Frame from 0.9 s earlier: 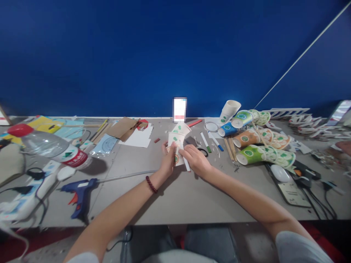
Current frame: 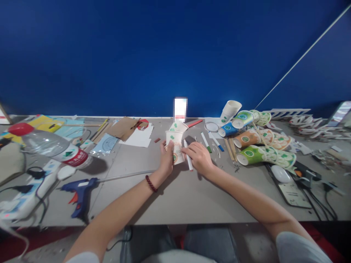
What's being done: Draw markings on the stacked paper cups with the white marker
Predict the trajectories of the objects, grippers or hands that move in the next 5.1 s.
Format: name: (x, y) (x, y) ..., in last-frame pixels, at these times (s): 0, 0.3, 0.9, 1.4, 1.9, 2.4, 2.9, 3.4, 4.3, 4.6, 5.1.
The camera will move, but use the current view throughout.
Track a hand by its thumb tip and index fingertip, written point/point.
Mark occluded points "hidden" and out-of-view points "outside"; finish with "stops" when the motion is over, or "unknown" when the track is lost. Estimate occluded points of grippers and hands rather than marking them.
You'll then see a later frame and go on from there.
stack of white paper cups with green tree print: (177, 142) (178, 142) (178, 142) (178, 141) (175, 136) (172, 131) (176, 140) stops
white marker with brown tip: (188, 156) (189, 156) (184, 159) (184, 159) (196, 152) (193, 152) (200, 167) (203, 175) stops
right hand: (184, 151)/(181, 151) (184, 150)/(181, 150) (184, 151)/(181, 153) (184, 152)/(182, 153) (190, 148)/(184, 142) (182, 151)/(182, 139) (186, 162)/(189, 148) (187, 168)/(189, 157) stops

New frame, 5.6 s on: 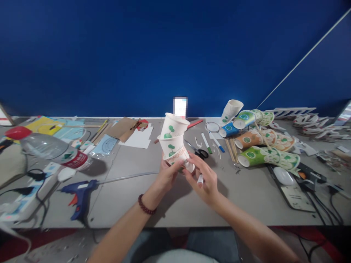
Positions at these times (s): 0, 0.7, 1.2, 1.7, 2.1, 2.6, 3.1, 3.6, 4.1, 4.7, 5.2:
stack of white paper cups with green tree print: (175, 142) (180, 148) (181, 147) (182, 147) (180, 145) (181, 146) (183, 147) (177, 144) stops
white marker with brown tip: (201, 179) (209, 175) (200, 178) (197, 177) (200, 177) (201, 177) (198, 176) (199, 178) stops
right hand: (187, 170)/(187, 160) (196, 163)/(190, 162) (192, 167)/(190, 164) (191, 164)/(191, 168) (193, 164)/(191, 166) (195, 162)/(190, 162) (194, 164)/(192, 167) (194, 166)/(190, 168) (189, 169)/(185, 158) stops

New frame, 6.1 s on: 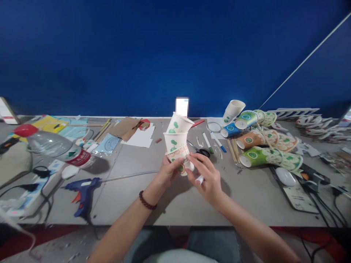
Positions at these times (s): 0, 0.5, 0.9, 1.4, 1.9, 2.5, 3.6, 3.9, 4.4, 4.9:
white marker with brown tip: (200, 179) (200, 178) (200, 178) (199, 178) (201, 179) (200, 179) (200, 177) (199, 177) (200, 179) (212, 170)
left hand: (185, 157)/(185, 150) (185, 158)/(184, 149) (185, 157)/(184, 150) (185, 157)/(183, 149) (185, 157)/(183, 149) (184, 157)/(183, 150) (190, 162)/(178, 147) (191, 162)/(178, 147) (188, 159)/(177, 145) (181, 154)/(183, 146)
right hand: (190, 169)/(186, 158) (191, 169)/(186, 157) (191, 169)/(186, 158) (191, 168)/(186, 158) (190, 169)/(187, 160) (190, 171)/(187, 161) (195, 164)/(191, 162) (193, 165)/(193, 167) (193, 168)/(192, 168) (205, 160)/(202, 162)

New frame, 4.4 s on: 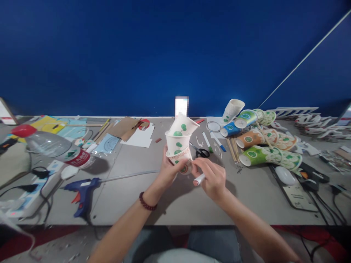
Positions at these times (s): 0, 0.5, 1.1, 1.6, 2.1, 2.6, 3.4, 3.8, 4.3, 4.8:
white marker with brown tip: (200, 179) (212, 170) (229, 166) (213, 142) (200, 142) (195, 147) stops
left hand: (188, 159)/(177, 144) (181, 154)/(183, 146) (177, 147)/(180, 143) (176, 145)/(178, 140) (178, 144)/(181, 142) (177, 142)/(182, 143) stops
right hand: (193, 167)/(192, 168) (205, 160)/(202, 162) (218, 154)/(211, 158) (210, 132)/(203, 138) (190, 141)/(189, 141) (187, 147)/(190, 148) (186, 148)/(188, 149) (186, 149)/(189, 150) (186, 149)/(189, 149) (186, 152)/(189, 152)

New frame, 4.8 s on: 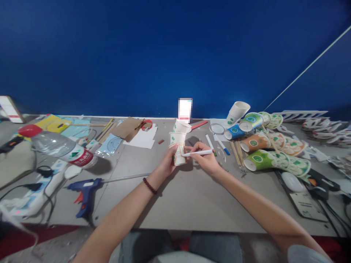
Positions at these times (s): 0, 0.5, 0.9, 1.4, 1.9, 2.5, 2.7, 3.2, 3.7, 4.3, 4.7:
right hand: (189, 155)/(192, 154) (190, 158)/(193, 158) (189, 156)/(192, 156) (188, 158)/(192, 158) (189, 152)/(193, 152) (191, 147)/(194, 148) (191, 148)/(194, 149) (190, 149)/(193, 150) stops

